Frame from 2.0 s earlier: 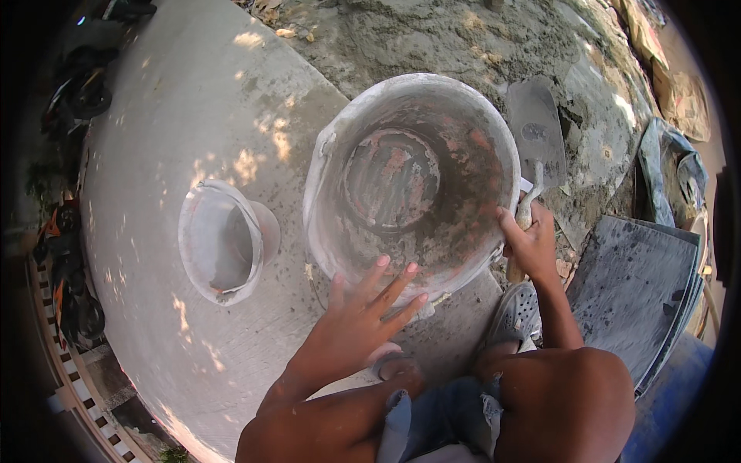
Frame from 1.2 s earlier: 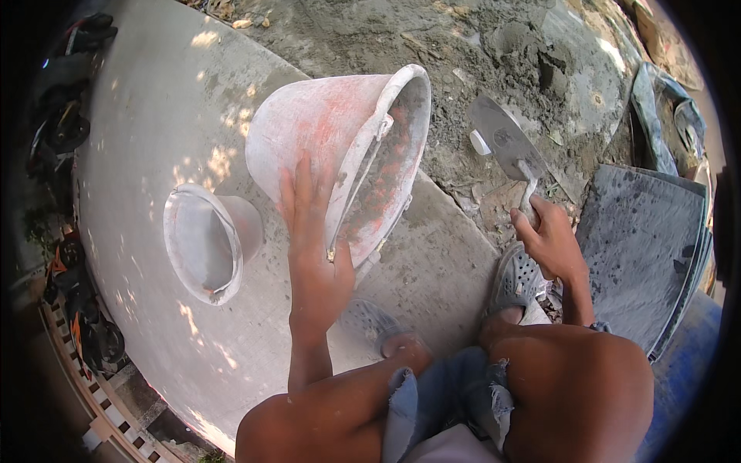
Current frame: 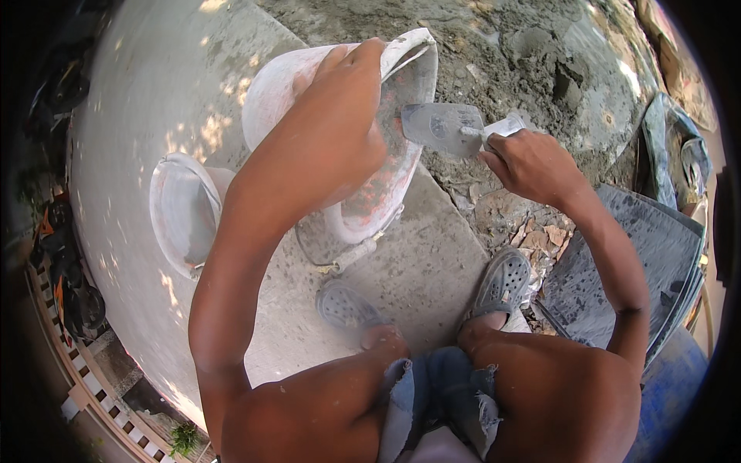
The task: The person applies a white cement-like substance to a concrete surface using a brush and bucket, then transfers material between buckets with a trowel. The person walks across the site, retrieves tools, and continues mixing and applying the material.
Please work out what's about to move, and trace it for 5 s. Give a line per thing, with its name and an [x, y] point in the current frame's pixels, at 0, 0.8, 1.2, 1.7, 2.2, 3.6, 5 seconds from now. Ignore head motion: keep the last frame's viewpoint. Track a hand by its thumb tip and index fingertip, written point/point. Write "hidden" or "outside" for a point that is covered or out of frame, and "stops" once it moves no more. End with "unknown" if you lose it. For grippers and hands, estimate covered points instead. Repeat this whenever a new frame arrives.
large cement-coated red bucket: [345, 133] [341, 130] [343, 129] [343, 132] [345, 132] [326, 193] [345, 117]
steel trowel: [449, 130] [433, 144] [444, 112] [437, 136] [436, 144] [406, 203] [453, 141]
left hand: [358, 116]/[376, 56] [360, 117]/[378, 48] [361, 119]/[380, 51] [346, 132]/[374, 56] [345, 132]/[370, 58] [368, 96]/[372, 47] [330, 139]/[342, 50]
right hand: [487, 149]/[499, 145] [468, 158]/[482, 158] [472, 154]/[487, 157] [468, 168]/[482, 173] [471, 168]/[485, 176] [434, 236]/[450, 236] [485, 174]/[500, 174]

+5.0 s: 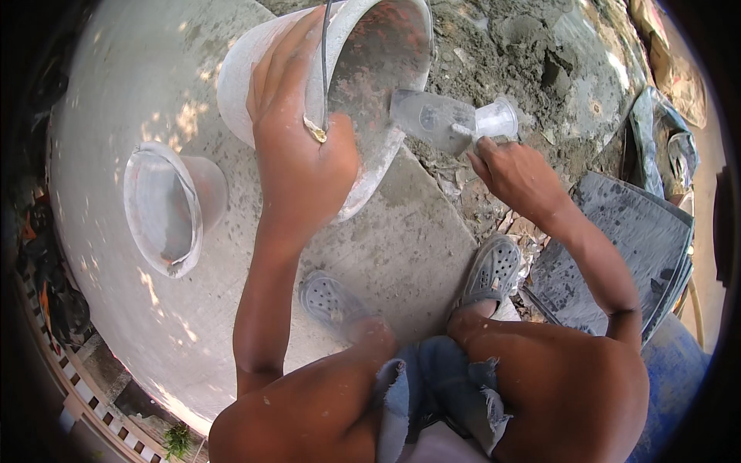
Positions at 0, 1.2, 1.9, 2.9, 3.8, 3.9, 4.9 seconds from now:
large cement-coated red bucket: [330, 93] [332, 99] [335, 105] [336, 104] [335, 113] [329, 114] [315, 117]
steel trowel: [440, 124] [437, 84] [409, 162] [403, 148] [409, 133] [402, 143] [403, 164]
left hand: [313, 118]/[329, 21] [320, 109]/[326, 20] [305, 144]/[292, 51] [308, 136]/[297, 47] [308, 160]/[286, 69] [304, 163]/[282, 72] [303, 173]/[279, 89]
right hand: [474, 158]/[490, 159] [469, 126]/[488, 126] [452, 172]/[469, 175] [443, 170]/[461, 169] [449, 207]/[453, 190] [446, 216]/[449, 193] [440, 201]/[454, 197]

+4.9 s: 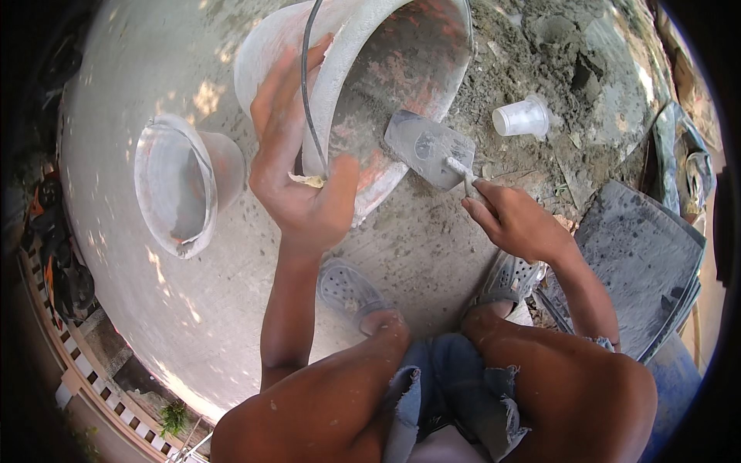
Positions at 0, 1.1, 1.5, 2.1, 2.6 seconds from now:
large cement-coated red bucket: [357, 93] [374, 73] [373, 71] [341, 106] [357, 100]
steel trowel: [434, 154] [458, 93] [444, 140] [440, 152] [469, 111]
left hand: [337, 154]/[320, 59] [361, 101]/[369, 8] [362, 104]/[367, 9] [388, 60]/[388, 1] [421, 34]/outside
right hand: [471, 195]/[484, 193] [486, 166]/[499, 164] [483, 178]/[494, 175] [477, 207]/[484, 191] [510, 163]/[517, 151]

